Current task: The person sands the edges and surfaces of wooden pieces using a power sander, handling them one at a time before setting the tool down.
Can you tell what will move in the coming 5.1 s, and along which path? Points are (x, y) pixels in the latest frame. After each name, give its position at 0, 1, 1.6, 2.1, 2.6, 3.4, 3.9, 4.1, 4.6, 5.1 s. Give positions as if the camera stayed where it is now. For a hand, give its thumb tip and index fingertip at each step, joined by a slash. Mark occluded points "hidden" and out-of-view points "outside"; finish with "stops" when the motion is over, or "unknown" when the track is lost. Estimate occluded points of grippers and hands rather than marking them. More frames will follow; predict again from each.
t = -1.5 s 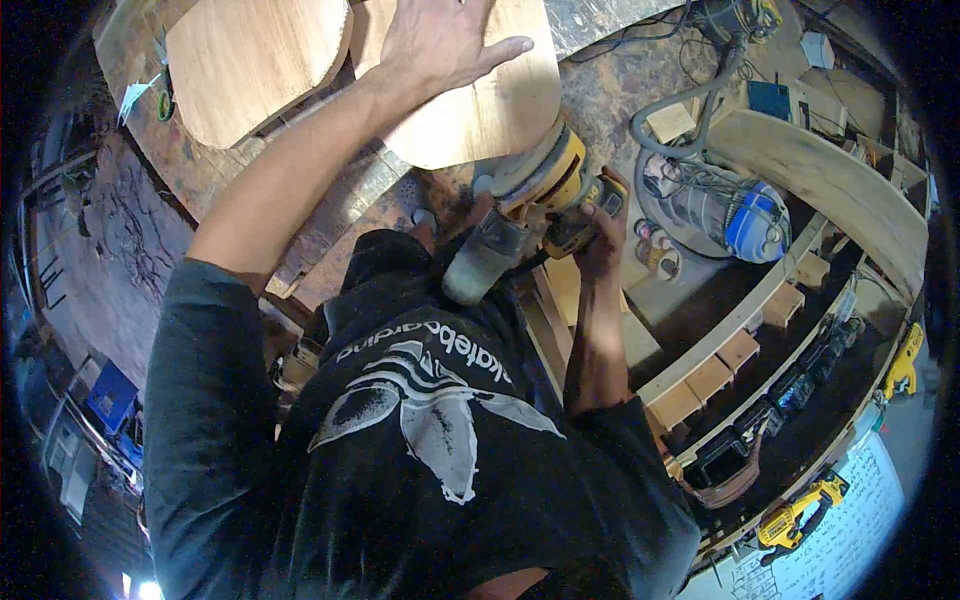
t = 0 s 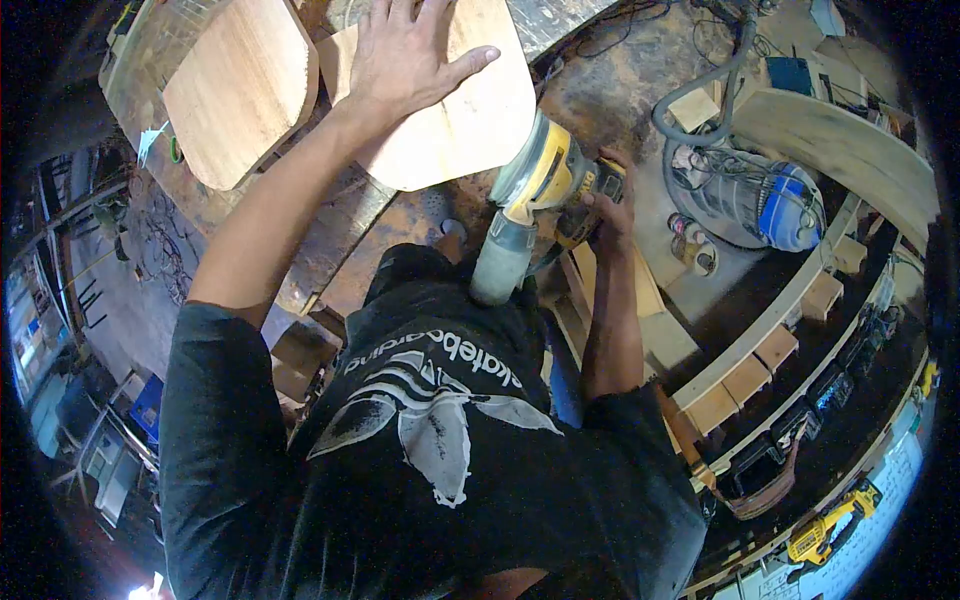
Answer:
yellow and black power sander: (546, 177) (549, 175) (554, 175) (552, 179) (552, 172) (560, 166) (553, 175) (593, 200) (699, 232) (704, 198)
wooden board with rounded corners: (438, 94) (436, 96) (438, 93) (438, 91) (435, 92) (433, 96) (433, 94) (436, 94) (431, 133) (438, 116)
left hand: (491, 55)/outside (491, 55)/outside (490, 56)/outside (491, 54)/outside (491, 56)/outside (486, 58)/outside (489, 57)/outside (483, 53)/outside (427, 141)/(505, 30) (487, 72)/(404, 26)
right hand: (584, 196)/(600, 148) (586, 198)/(606, 153) (586, 192)/(605, 150) (587, 198)/(602, 152) (591, 189)/(604, 141) (600, 176)/(610, 130) (595, 190)/(612, 146) (626, 213)/(651, 172) (725, 253)/(747, 224) (734, 222)/(753, 190)

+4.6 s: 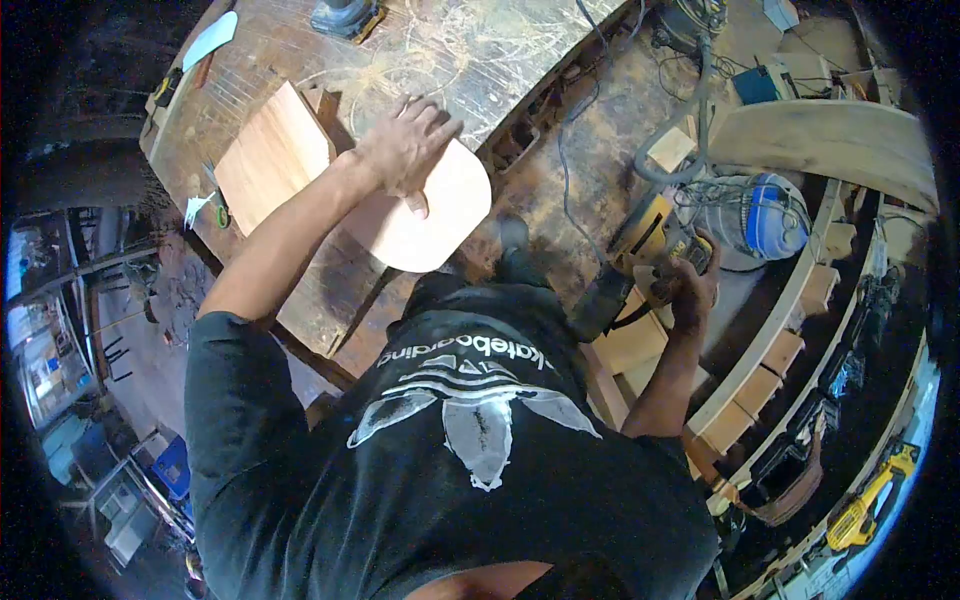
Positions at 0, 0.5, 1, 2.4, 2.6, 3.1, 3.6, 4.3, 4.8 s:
yellow and black power sander: (650, 247) (649, 218) (637, 217) (545, 203) (546, 199) (543, 205) (542, 210) (542, 210) (553, 197)
wooden board with rounded corners: (417, 202) (422, 190) (442, 181) (448, 156) stops
left hand: (416, 209)/(459, 120) (452, 153)/(391, 125) (484, 160)/(486, 134) (496, 87)/(464, 74) (500, 87)/(468, 72) (507, 94)/(470, 81) stops
right hand: (674, 259)/(694, 230) (679, 231)/(693, 199) (668, 228)/(678, 192) (566, 220)/(593, 189) (567, 219)/(595, 187) (566, 225)/(596, 193) (559, 231)/(592, 199) (559, 232)/(596, 203) (568, 224)/(605, 197)

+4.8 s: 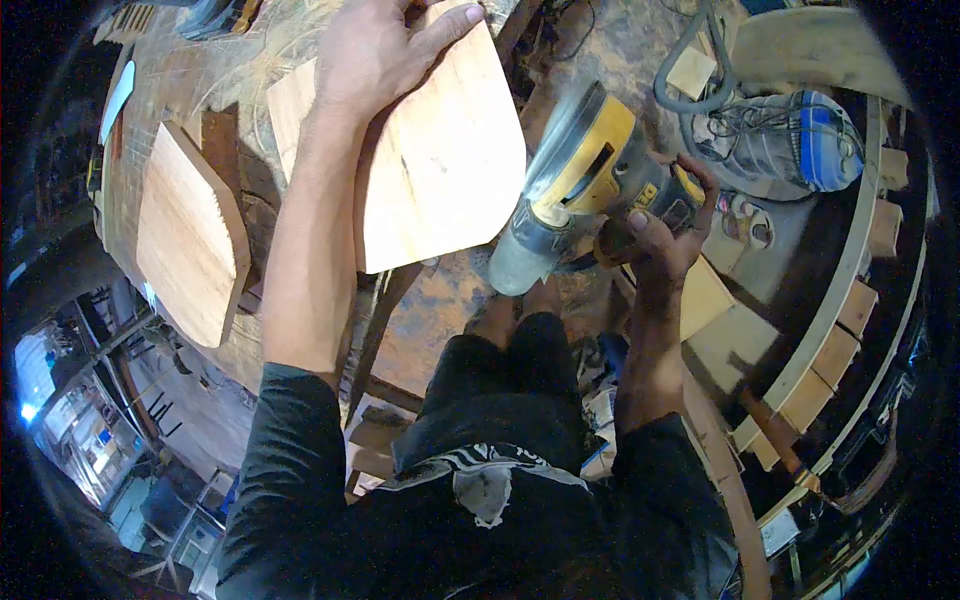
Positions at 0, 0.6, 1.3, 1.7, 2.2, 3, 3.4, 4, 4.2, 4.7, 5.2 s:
yellow and black power sander: (597, 171) (591, 171) (580, 216) (582, 209) (582, 204) (568, 227) (557, 252) (569, 244) stops
left hand: (481, 16)/(421, 19) (487, 21)/(429, 11) (490, 24)/(428, 16) (475, 14)/(422, 10) (482, 17)/(432, 8) (478, 15)/(437, 6) (475, 14)/(429, 13) stops
right hand: (633, 218)/(678, 159) (631, 204)/(669, 146) (622, 248)/(653, 172) (623, 235)/(644, 149) (631, 228)/(643, 147) (610, 257)/(643, 191) (593, 292)/(635, 238) (608, 280)/(653, 228) (608, 277)/(645, 225) (613, 270)/(653, 215) (616, 267)/(656, 218)

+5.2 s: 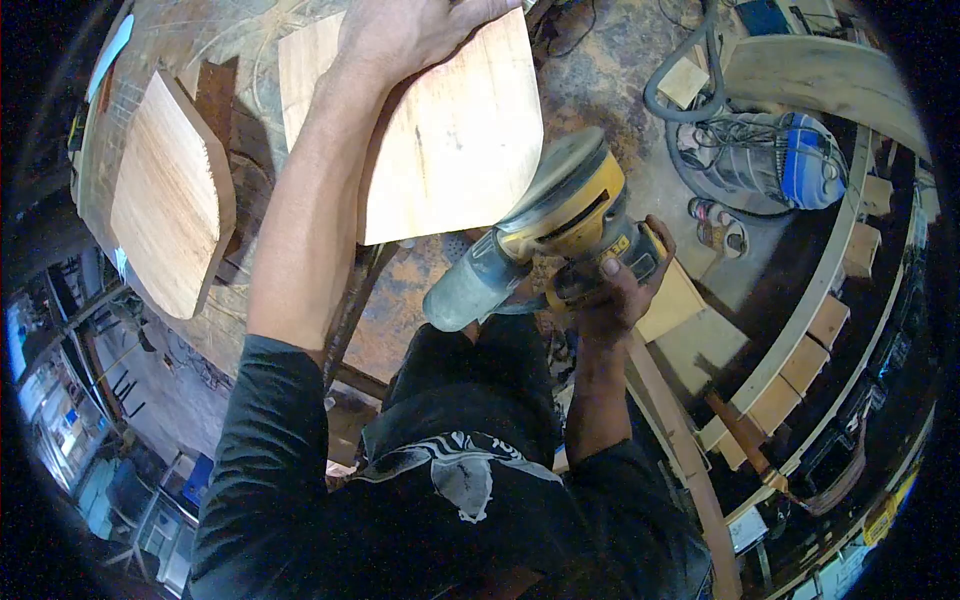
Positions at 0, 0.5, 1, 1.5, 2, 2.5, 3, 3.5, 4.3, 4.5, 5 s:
yellow and black power sander: (570, 225) (577, 212) (581, 206) (587, 195) (565, 227) (561, 232) (569, 220) (567, 218) (714, 230) (742, 209) (742, 214)
wooden board with rounded corners: (422, 120) (420, 120) (425, 119) (425, 118) (419, 117) (419, 116) (422, 118) (415, 114) (446, 148) (454, 115) (439, 81)
left hand: outside outside outside outside outside outside outside outside (480, 158)/(359, 78) (459, 111)/(362, 49) (444, 27)/outside
right hand: (614, 257)/(652, 213) (619, 249)/(657, 207) (624, 240)/(665, 198) (624, 235)/(660, 192) (596, 267)/(643, 225) (592, 271)/(645, 234) (609, 252)/(644, 195) (607, 250)/(638, 186) (754, 253)/(764, 202) (774, 236)/(787, 185) (775, 241)/(787, 185)

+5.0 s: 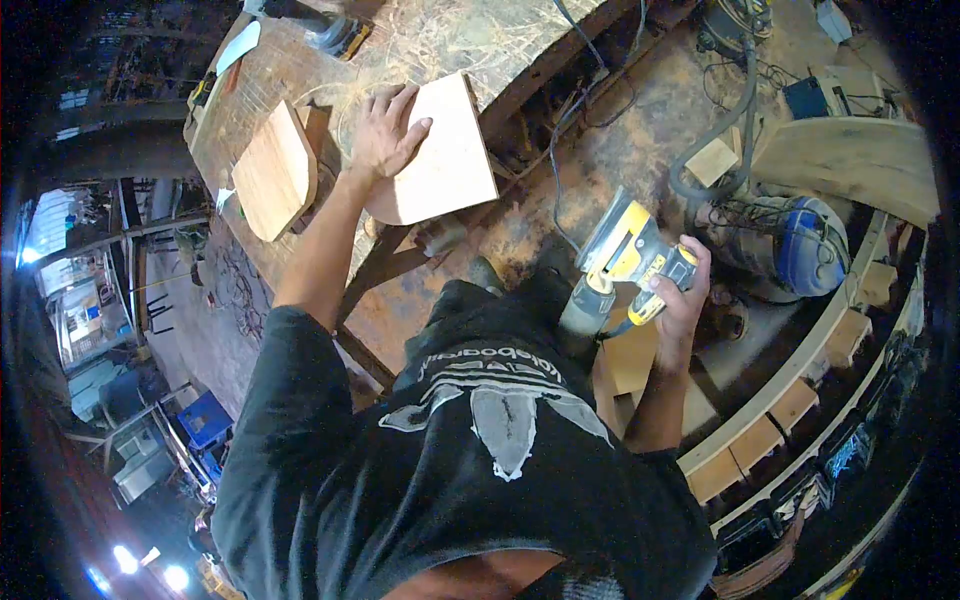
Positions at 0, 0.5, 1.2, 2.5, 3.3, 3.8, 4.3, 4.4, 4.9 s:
yellow and black power sander: (627, 256) (535, 257) (477, 252) (496, 226) (549, 210) (470, 259) (454, 243) (452, 247) (449, 261)
wooden board with rounded corners: (426, 153) (428, 171) (422, 170) (426, 167) (421, 173) (408, 155) (408, 171) stops
left hand: (430, 124)/(414, 86) (396, 142)/(375, 125) (431, 120)/(414, 92) (437, 119)/(422, 86) (438, 133)/(434, 95) (423, 118)/(404, 83) (427, 125)/(410, 88) (427, 125)/(410, 88) (418, 130)/(401, 91)
right hand: (656, 280)/(684, 238) (569, 281)/(599, 248) (502, 273)/(532, 247) (517, 245)/(552, 224) (575, 229)/(605, 214) (487, 280)/(524, 249) (476, 262)/(508, 230) (472, 266)/(505, 236) (465, 277)/(494, 249)

